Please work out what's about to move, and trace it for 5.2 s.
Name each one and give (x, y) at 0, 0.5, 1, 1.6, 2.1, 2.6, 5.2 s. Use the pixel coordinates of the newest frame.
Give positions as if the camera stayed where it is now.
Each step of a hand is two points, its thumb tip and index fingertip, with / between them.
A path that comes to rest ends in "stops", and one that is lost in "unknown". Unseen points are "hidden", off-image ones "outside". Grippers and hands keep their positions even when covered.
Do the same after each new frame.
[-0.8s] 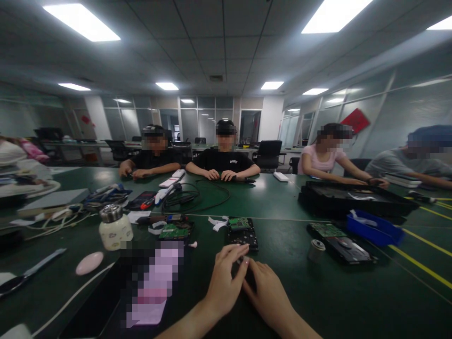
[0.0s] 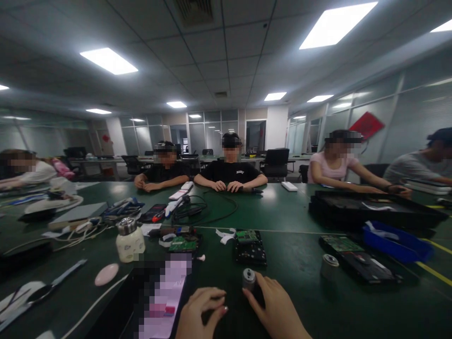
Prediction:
left hand: (224, 305)/(226, 294) (249, 269)/(248, 261) (247, 276)/(249, 259) (250, 290)/(249, 265) (252, 291)/(253, 274) (252, 291)/(252, 275) (248, 271)/(251, 270)
right hand: (249, 288)/(249, 275) (253, 292)/(249, 277) (253, 292)/(248, 278) (258, 282)/(249, 272) (261, 273)/(263, 267) (287, 318)/(286, 318) unknown

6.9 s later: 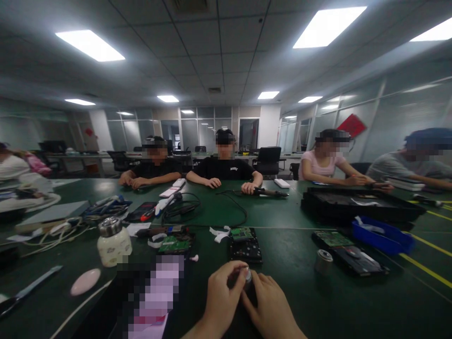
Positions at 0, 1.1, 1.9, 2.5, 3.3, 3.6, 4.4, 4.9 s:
left hand: (245, 270)/(248, 267) (247, 294)/(250, 276) (250, 293)/(248, 275) (248, 293)/(249, 275) (244, 293)/(249, 276) (237, 278)/(243, 265) (245, 267)/(243, 256) (224, 312)/(223, 302)
right hand: (245, 288)/(243, 279) (257, 277)/(249, 274) outside (255, 277)/(255, 281) (246, 279)/(250, 273) (245, 292)/(242, 269) (243, 286)/(239, 273) (242, 285)/(239, 275)

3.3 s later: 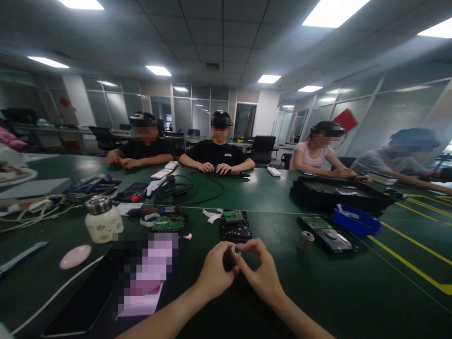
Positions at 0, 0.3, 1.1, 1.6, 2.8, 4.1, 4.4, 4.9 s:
left hand: (235, 267)/(240, 252) (230, 253)/(236, 243) (238, 245)/(237, 235) (217, 282)/(215, 274) (239, 266)/(235, 241) (240, 268)/(240, 253) stops
right hand: (239, 254)/(242, 250) (236, 266)/(234, 246) (235, 260)/(231, 250) (234, 260)/(231, 251) (247, 258)/(239, 235) unknown

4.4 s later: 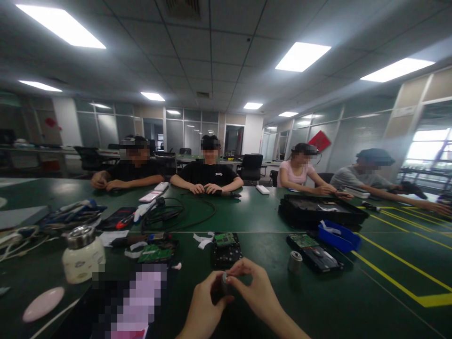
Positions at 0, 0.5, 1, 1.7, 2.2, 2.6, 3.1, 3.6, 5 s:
left hand: (230, 297)/(233, 276) (228, 296)/(231, 275) (228, 296)/(231, 275) (227, 276)/(231, 269) (210, 304)/(211, 298) (212, 303)/(211, 300) (228, 274)/(226, 270) (230, 292)/(225, 265) (231, 293)/(232, 273)
right hand: (229, 275)/(230, 273) (225, 272)/(228, 274) (225, 273)/(227, 273) (226, 290)/(221, 273) (226, 291)/(222, 275) (226, 291)/(222, 277) (227, 292)/(222, 275) (238, 297)/(225, 271) unknown

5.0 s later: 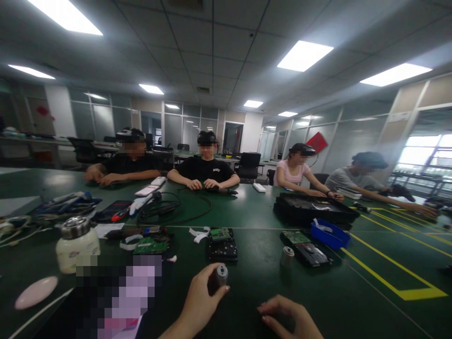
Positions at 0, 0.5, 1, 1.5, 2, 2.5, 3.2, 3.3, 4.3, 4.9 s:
left hand: (225, 284)/(226, 265) (225, 283)/(227, 264) (224, 285)/(228, 266) (223, 267)/(224, 264) (206, 277)/(193, 288) (200, 293)/(192, 304) (223, 267)/(222, 266) (222, 272)/(222, 259) (223, 284)/(219, 256) (224, 283)/(216, 253)

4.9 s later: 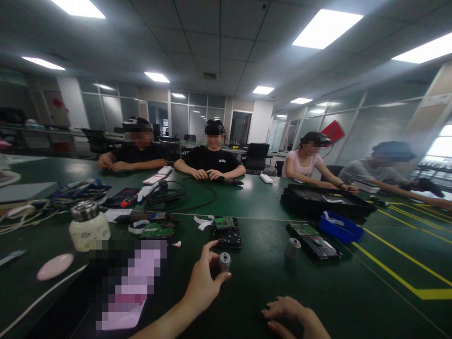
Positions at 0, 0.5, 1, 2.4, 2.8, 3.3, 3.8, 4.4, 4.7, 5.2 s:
left hand: (226, 272)/(219, 242) (226, 272)/(221, 246) (225, 272)/(220, 246) (216, 259)/(215, 249) (190, 306)/(195, 283) (227, 254)/(225, 249) (226, 253)/(225, 249) (227, 276)/(230, 255) (225, 277)/(231, 258) (223, 272)/(225, 254)
right hand: (268, 319)/(263, 314) (223, 256)/(222, 253) (223, 257)/(220, 254) (220, 270)/(221, 261) (221, 270)/(221, 261) (223, 270)/(221, 258) (223, 271)/(221, 257) (236, 274)/(226, 259) (231, 259)/(231, 256) (272, 311)/(271, 305)

